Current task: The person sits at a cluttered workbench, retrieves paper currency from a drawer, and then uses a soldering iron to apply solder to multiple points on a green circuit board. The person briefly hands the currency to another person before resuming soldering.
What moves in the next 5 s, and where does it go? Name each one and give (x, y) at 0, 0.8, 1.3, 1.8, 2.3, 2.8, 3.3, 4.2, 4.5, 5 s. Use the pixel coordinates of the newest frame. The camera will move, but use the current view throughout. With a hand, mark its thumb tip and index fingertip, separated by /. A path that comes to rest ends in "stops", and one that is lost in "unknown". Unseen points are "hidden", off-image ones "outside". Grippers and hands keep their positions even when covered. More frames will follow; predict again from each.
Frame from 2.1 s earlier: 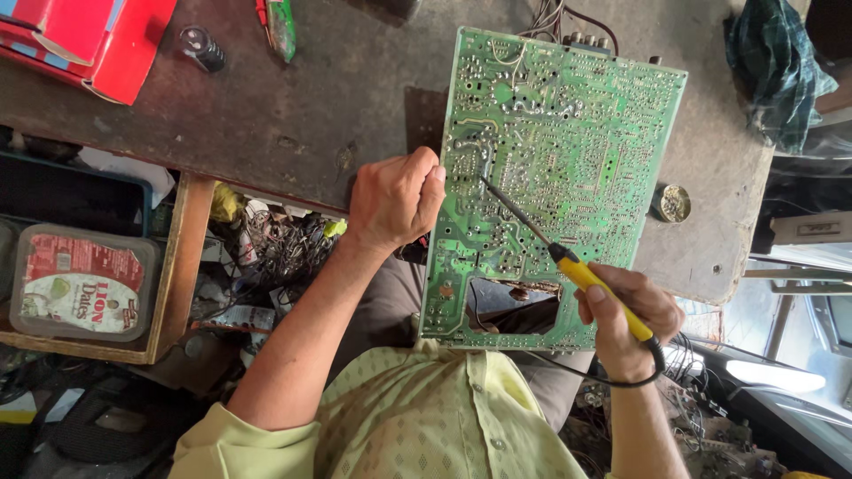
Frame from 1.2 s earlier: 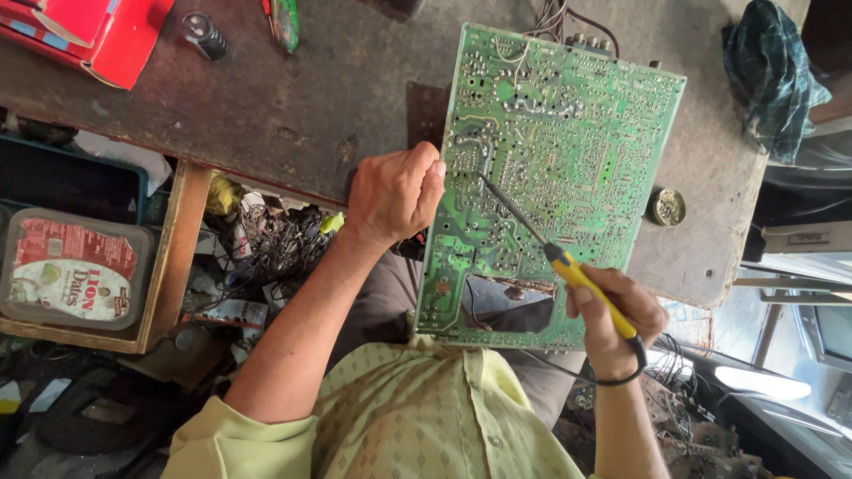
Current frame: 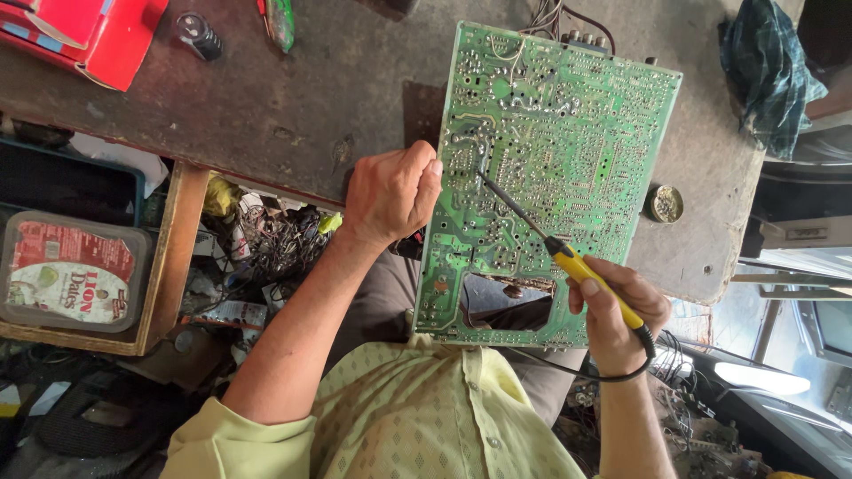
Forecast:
yellow-handled soldering iron: (566, 258) (562, 258) (557, 260) (549, 270) (543, 286) (536, 259) (534, 269) (540, 255) (538, 264) (526, 282)
right hand: (591, 283)/(590, 264) (592, 279)/(581, 267) (574, 289)/(580, 267) (565, 305)/(571, 279) (551, 316)/(557, 291) (543, 294)/(551, 271) (535, 299)/(542, 274) (544, 287)/(551, 263) (541, 300)/(549, 273) (529, 321)/(539, 293)

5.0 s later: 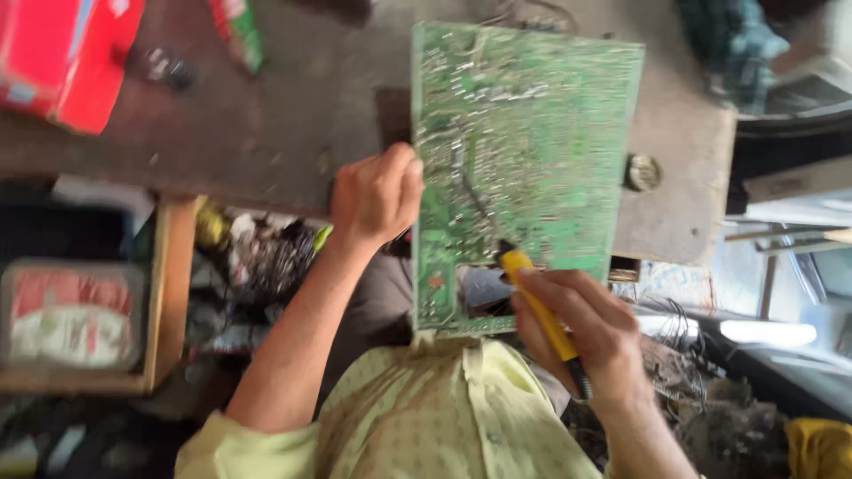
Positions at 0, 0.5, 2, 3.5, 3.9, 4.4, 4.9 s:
yellow-handled soldering iron: (515, 263) (507, 272) (694, 263) (548, 237) (543, 238) (538, 236) (544, 231)
green circuit board: (519, 180) (496, 179) (513, 180) (520, 178) stops
left hand: (414, 162)/(406, 164) (406, 167)/(398, 170) (410, 162)/(403, 171) (445, 166)/(450, 98) (450, 123)/(475, 102) (448, 132)/(451, 130) (448, 169)/(445, 159)
right hand: (523, 302)/(528, 273) (506, 315)/(516, 288) (704, 273)/(705, 265) (579, 250)/(571, 235) (570, 250)/(563, 237) (566, 251)/(561, 237) (574, 245)/(566, 233)

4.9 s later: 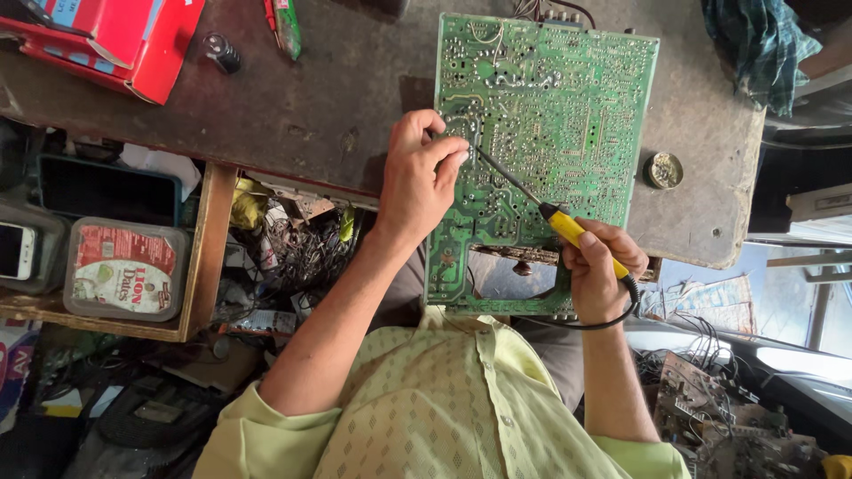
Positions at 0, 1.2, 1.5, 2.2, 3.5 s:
yellow-handled soldering iron: (560, 222) (558, 221) (569, 221) (560, 226) (624, 237)
left hand: (466, 153)/(464, 143) (461, 150)/(461, 142) (461, 150)/(458, 142) (458, 153)/(455, 145) (453, 142)/(447, 139)
right hand: (590, 236)/(583, 224) (588, 234)/(581, 223) (600, 235)/(594, 224) (592, 239)/(584, 231) (651, 263)/(642, 262)

